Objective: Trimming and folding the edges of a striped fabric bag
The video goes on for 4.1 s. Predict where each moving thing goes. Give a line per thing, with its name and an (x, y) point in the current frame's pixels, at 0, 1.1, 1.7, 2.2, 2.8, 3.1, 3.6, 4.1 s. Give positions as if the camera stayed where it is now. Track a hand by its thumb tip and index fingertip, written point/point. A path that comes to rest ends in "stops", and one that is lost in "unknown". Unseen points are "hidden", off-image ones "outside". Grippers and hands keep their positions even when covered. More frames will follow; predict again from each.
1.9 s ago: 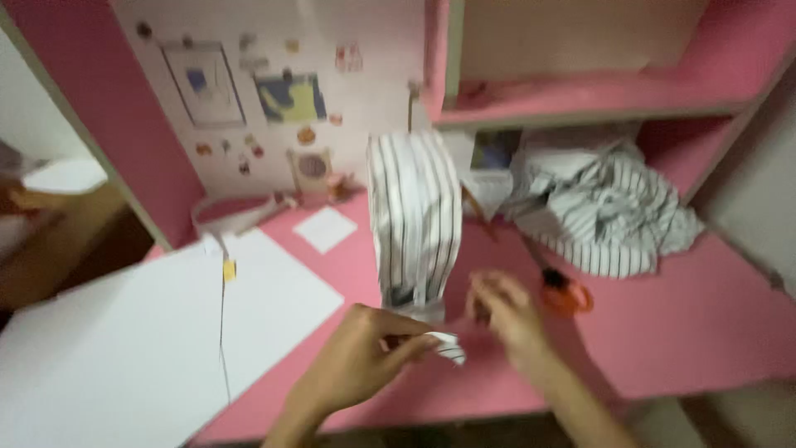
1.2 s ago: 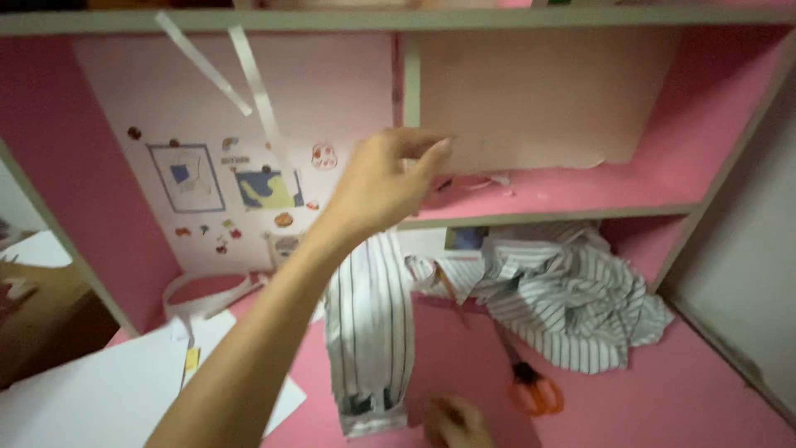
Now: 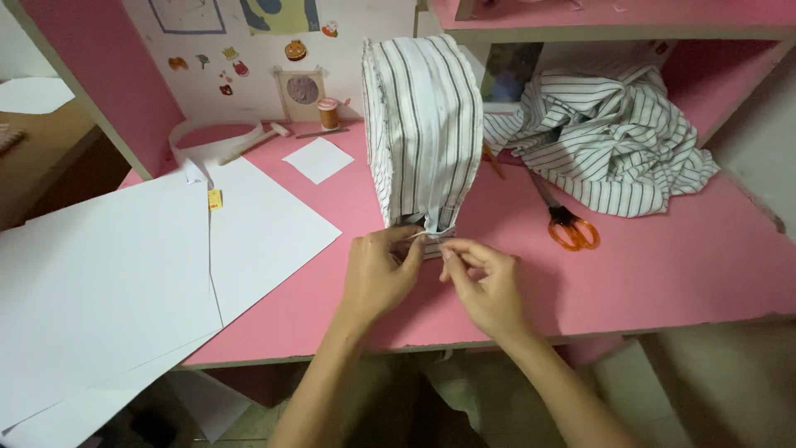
right hand: (446, 256)/(437, 249) (444, 252)/(432, 250) (442, 252)/(429, 246) (443, 247)/(431, 246) (443, 251)/(430, 244) (442, 247)/(428, 240) (442, 246)/(434, 258) (436, 243)/(437, 240)

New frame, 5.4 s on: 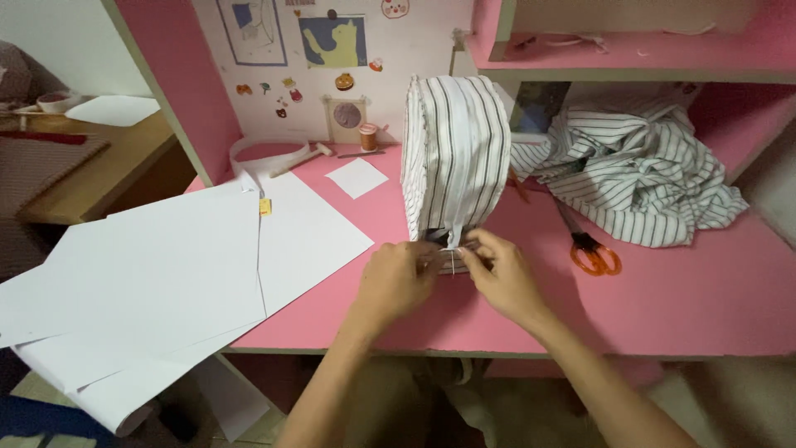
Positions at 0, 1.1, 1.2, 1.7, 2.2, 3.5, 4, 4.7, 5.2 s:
striped fabric zipper bag: (455, 169) (445, 170) (448, 168) (455, 168) (434, 173) (452, 171) stops
left hand: (435, 271)/(434, 263) (423, 251)/(423, 251) (424, 247)/(427, 241) (419, 251)/(410, 250) (382, 246)/(388, 250) (386, 303)/(387, 274) (436, 317)/(436, 314) (438, 278)/(448, 269) (436, 240)/(431, 234)
right hand: (460, 252)/(459, 241) (472, 244)/(466, 238) (467, 247)/(463, 233) (459, 259)/(447, 256) (452, 255)/(440, 248) (461, 258)/(455, 247) (460, 261)/(454, 251) (464, 254)/(460, 243) (461, 263)/(453, 254)

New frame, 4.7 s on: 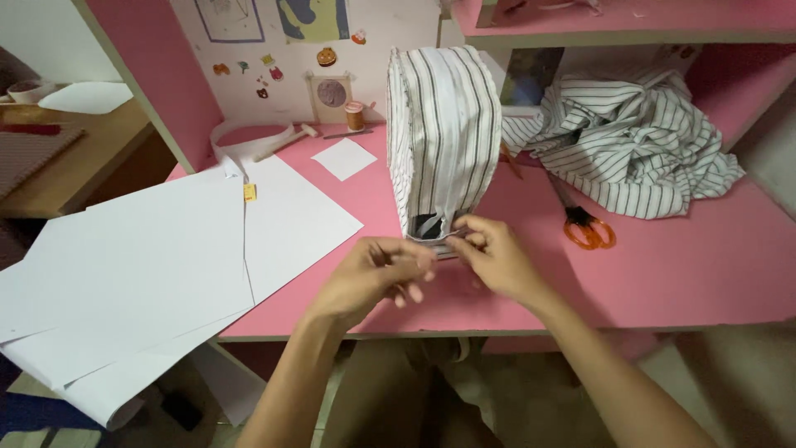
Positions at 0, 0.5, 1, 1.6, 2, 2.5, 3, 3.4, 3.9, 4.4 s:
left hand: (423, 265)/(434, 256) (421, 226)/(415, 219) (418, 222)/(416, 218) (416, 226)/(417, 221) (416, 227)/(420, 224) (422, 234)/(422, 229) (411, 241)/(414, 244) (406, 240)/(411, 249) (427, 255)/(433, 263) (424, 263)/(426, 270)
right hand: (452, 239)/(448, 227) (450, 248)/(441, 239) (445, 243)/(437, 238) (444, 243)/(436, 239) (445, 245)/(435, 240) (448, 247)/(437, 239) (450, 248)/(436, 239) (447, 249)/(434, 242) (440, 248)/(432, 242) (431, 245)/(425, 246)

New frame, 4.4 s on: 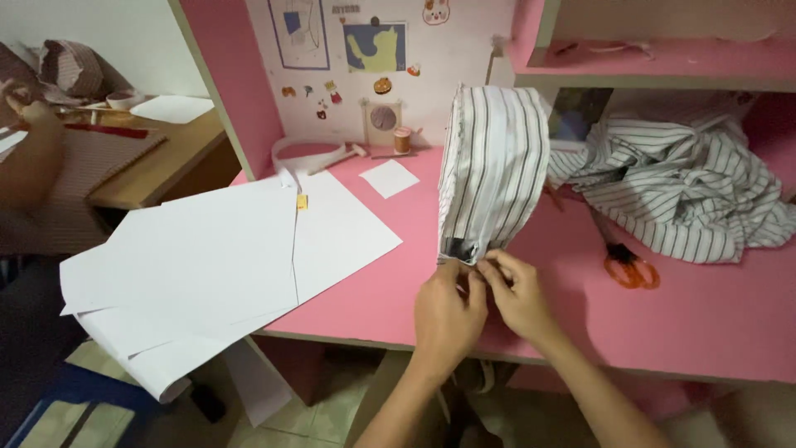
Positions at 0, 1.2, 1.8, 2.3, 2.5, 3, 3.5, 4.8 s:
sewing needle with thread: hidden hidden (508, 268) (502, 248) hidden hidden hidden (485, 267)
left hand: (472, 279)/(473, 286) (468, 346)/(459, 336) (470, 270)/(461, 248) (469, 262)/(474, 251) (467, 257)/(470, 252) (459, 264)/(465, 257) (461, 264)/(459, 262) (468, 268)/(463, 262)
right hand: (478, 263)/(472, 263) (488, 301)/(464, 279) (521, 274)/(512, 267) (523, 255)/(516, 254) (497, 264)/(496, 260) (501, 254)/(489, 251) (498, 260)/(486, 256) (492, 282)/(485, 279)

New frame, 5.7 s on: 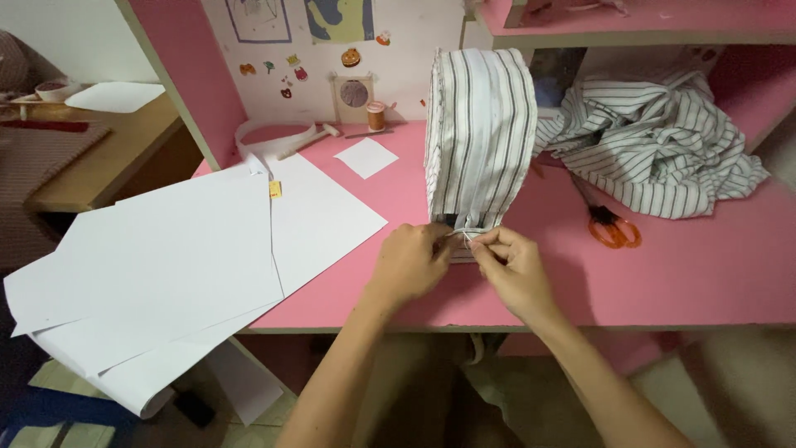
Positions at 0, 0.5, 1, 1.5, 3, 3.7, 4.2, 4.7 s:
left hand: (450, 249)/(450, 240) (449, 248)/(450, 237) (450, 246)/(449, 239) (448, 246)/(451, 245) (442, 249)/(437, 262) (442, 252)/(447, 241) (447, 248)/(448, 240) (440, 230)/(446, 228)
right hand: (475, 250)/(469, 248) (474, 249)/(469, 244) (473, 246)/(467, 245) (472, 244)/(466, 246) (461, 241)/(469, 229) (483, 237)/(476, 235) (473, 246)/(477, 259) (480, 245)/(481, 259)

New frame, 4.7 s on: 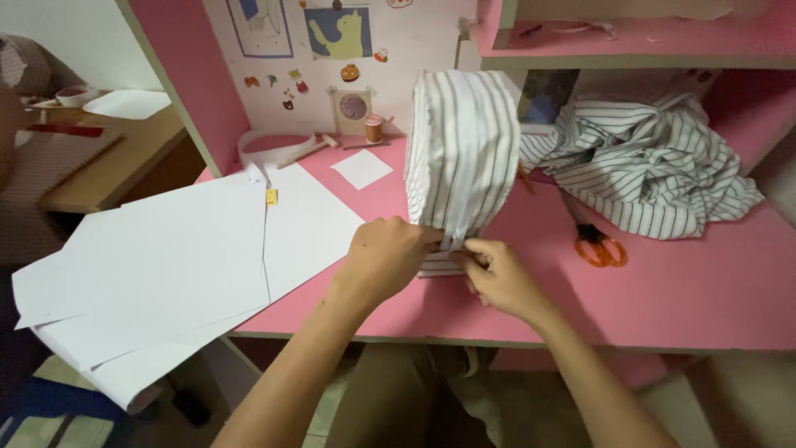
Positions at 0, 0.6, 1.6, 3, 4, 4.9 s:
striped fabric zipper bag: (461, 167) (454, 174) (423, 183) (425, 180) (426, 175) (419, 169)
left hand: (424, 245)/(431, 243) (410, 248)/(410, 254) (412, 263)/(414, 261) (347, 247)/(345, 245) (347, 317)/(343, 309) (425, 301)/(428, 296)
right hand: (463, 262)/(463, 275) (467, 266)/(469, 281) (455, 262)/(451, 280) (450, 263)/(445, 268) (435, 261)/(449, 273) (431, 255)/(450, 270)

